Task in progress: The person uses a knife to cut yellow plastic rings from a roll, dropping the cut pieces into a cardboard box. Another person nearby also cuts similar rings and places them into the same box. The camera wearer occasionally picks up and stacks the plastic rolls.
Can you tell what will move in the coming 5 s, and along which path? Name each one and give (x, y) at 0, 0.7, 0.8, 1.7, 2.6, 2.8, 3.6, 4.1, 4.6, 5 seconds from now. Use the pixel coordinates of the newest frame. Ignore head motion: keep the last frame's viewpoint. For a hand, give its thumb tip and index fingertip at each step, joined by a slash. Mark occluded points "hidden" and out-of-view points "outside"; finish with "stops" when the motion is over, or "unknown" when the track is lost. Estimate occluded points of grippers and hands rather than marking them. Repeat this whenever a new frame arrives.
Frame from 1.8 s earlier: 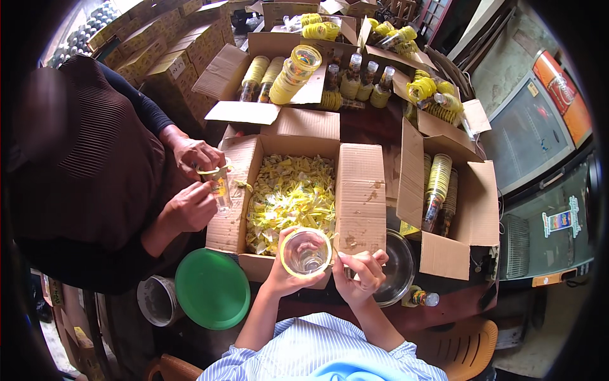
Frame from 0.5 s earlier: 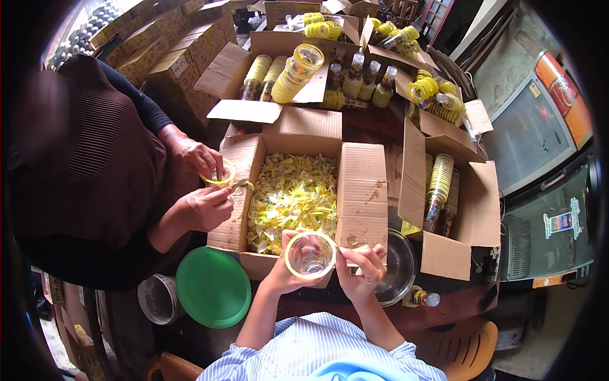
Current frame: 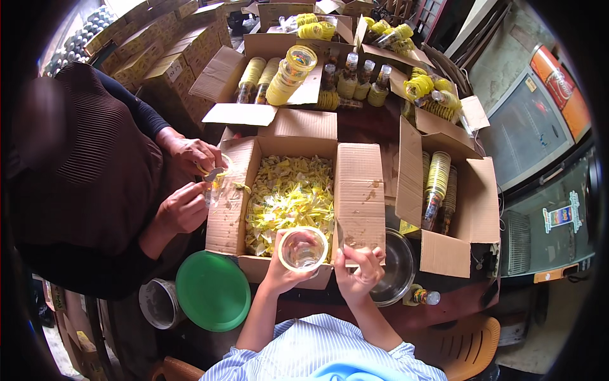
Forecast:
clear plastic cup with yellow rim: (303, 250) (305, 250) (307, 252) (308, 256) (313, 261) stops
small metal knife blade: (340, 235) (331, 250) (323, 242) (337, 234) (341, 248) (352, 239) (350, 238) (343, 247) (342, 242) (348, 237)
left hand: (320, 272)/(302, 234) (319, 271)/(310, 233) (319, 273)/(309, 235) (325, 277)/(311, 238) (327, 280)/(318, 241) (328, 273)/(313, 236) (327, 274)/(310, 237) (329, 276)/(313, 238) (327, 278)/(317, 243) (327, 279)/(319, 240)

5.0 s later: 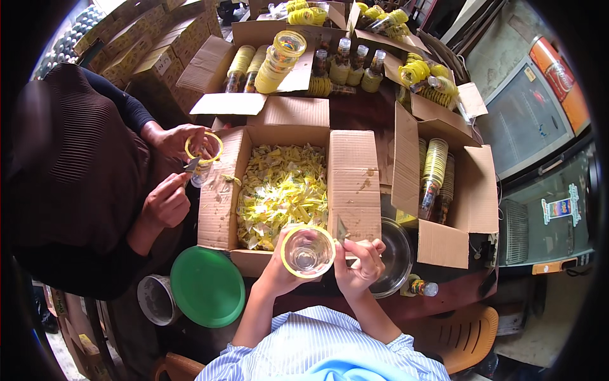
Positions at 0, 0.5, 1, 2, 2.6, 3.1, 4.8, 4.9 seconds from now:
clear plastic cup with yellow rim: (307, 251) (307, 252) (307, 251) (306, 253) (307, 252) (284, 210) (293, 210) (297, 214)
small metal knife blade: (342, 231) (340, 239) (338, 231) (335, 240) (324, 244) (344, 191) (317, 201) (323, 197)
left hand: (322, 273)/(311, 233) (323, 275)/(310, 231) (321, 272)/(310, 232) (325, 276)/(306, 233) (320, 277)/(312, 234) (298, 221)/(280, 188) (308, 222)/(287, 189) (312, 232)/(290, 193)
right hand: (338, 245)/(343, 244) (334, 252)/(340, 252) (337, 244)/(340, 244) (341, 250)/(344, 248) (343, 247)/(342, 250) (344, 212)/(350, 208) (324, 205)/(322, 202) (325, 203)/(324, 200)

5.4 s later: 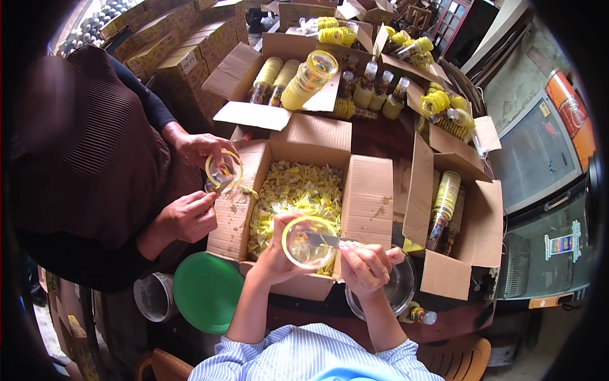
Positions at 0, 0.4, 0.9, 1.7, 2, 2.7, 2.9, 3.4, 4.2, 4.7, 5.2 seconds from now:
clear plastic cup with yellow rim: (310, 243) (309, 243) (309, 243) (305, 252) (303, 257) (299, 262) (300, 258) (299, 260) (295, 256) (289, 253) (300, 282)
small metal knife blade: (324, 240) (328, 248) (349, 232) (362, 242) hidden hidden hidden hidden (364, 247) stops
left hand: (320, 268)/(304, 220) (319, 269)/(301, 221) (317, 269)/(300, 220) (305, 258)/(307, 231) (304, 255)/(310, 232) (301, 253)/(305, 234) (305, 250)/(301, 230) (310, 250)/(298, 232) (307, 249)/(291, 230) (302, 273)/(277, 228) (314, 301)/(284, 256)
right hand: (345, 248)/(343, 248) (348, 252)/(348, 256) (351, 239)/(353, 237) (362, 256)/(370, 243) (333, 246)/(337, 234) (336, 242)/(339, 242) (317, 252)/(315, 249) (318, 245)/(318, 244) (348, 221)/(343, 223) (332, 247)/(329, 232) (329, 267)/(344, 235)

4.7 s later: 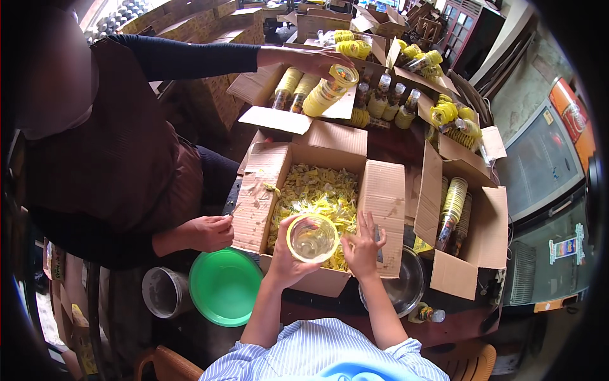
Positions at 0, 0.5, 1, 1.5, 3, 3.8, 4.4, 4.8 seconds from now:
clear plastic cup with yellow rim: (312, 239) (323, 271) (401, 310) (466, 283) (467, 231) (439, 221) (447, 217) (448, 227)
long stack of yellow-rimmed cups: (452, 211) (452, 211) (452, 211) (452, 211) (457, 192) (448, 196) (453, 191) (449, 202)
left hand: (323, 259)/(303, 216) (334, 285)/(310, 240) (396, 322)/(393, 283) (427, 268)/(424, 254) (453, 209)/(436, 208) (419, 241)/(408, 234) (419, 245)/(413, 237) (425, 261)/(413, 247)
right hand: (347, 243)/(345, 228) (345, 259)/(361, 229) (379, 316)/(406, 289) (453, 301)/(459, 291) (455, 248)/(465, 244) (428, 223)/(440, 220) (437, 219)/(446, 215) (434, 239)/(449, 226)

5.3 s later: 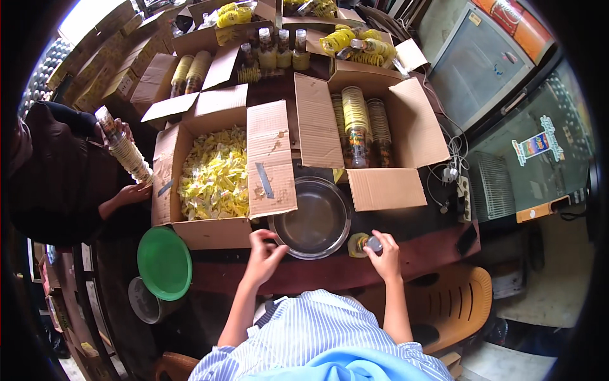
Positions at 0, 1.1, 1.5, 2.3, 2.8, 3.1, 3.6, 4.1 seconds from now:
clear plastic cup with yellow rim: (371, 245) (400, 239) (387, 222) (220, 208) (216, 207) (216, 207) (218, 192) (202, 196)
left hand: (286, 248)/(272, 234) (366, 256)/(361, 232) (375, 256)/(351, 216) (235, 211)/(215, 192) (231, 212)/(215, 195) (232, 217)/(220, 197) (230, 192)/(216, 180) (222, 195)/(191, 186)
right hand: (367, 248)/(375, 230) (405, 235)/(415, 222) (421, 226)/(411, 213) (220, 198)/(226, 186) (216, 197)/(225, 191) (218, 192)/(230, 193) (225, 160)/(232, 171) (221, 147)/(222, 152)

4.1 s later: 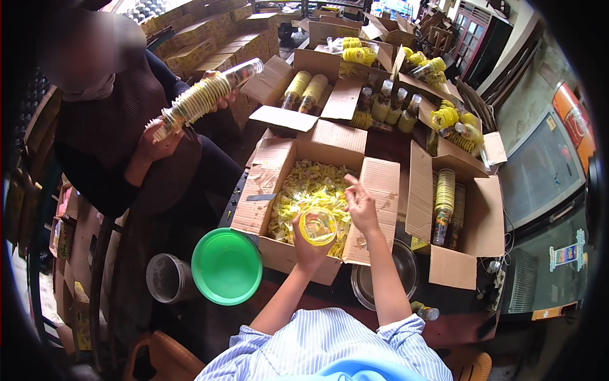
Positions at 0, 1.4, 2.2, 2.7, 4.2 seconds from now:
clear plastic cup with yellow rim: (318, 227) (330, 234) (309, 220) (323, 228) (323, 234)
left hand: (334, 232)/(310, 213) (334, 240)/(326, 223) (326, 229)/(298, 207) (330, 233)/(310, 215) (334, 238)/(322, 223)
right hand: (348, 188)/(344, 191) (330, 219)/(335, 219) (340, 213)/(339, 212) (324, 222)/(332, 207) (378, 179)/(373, 187)

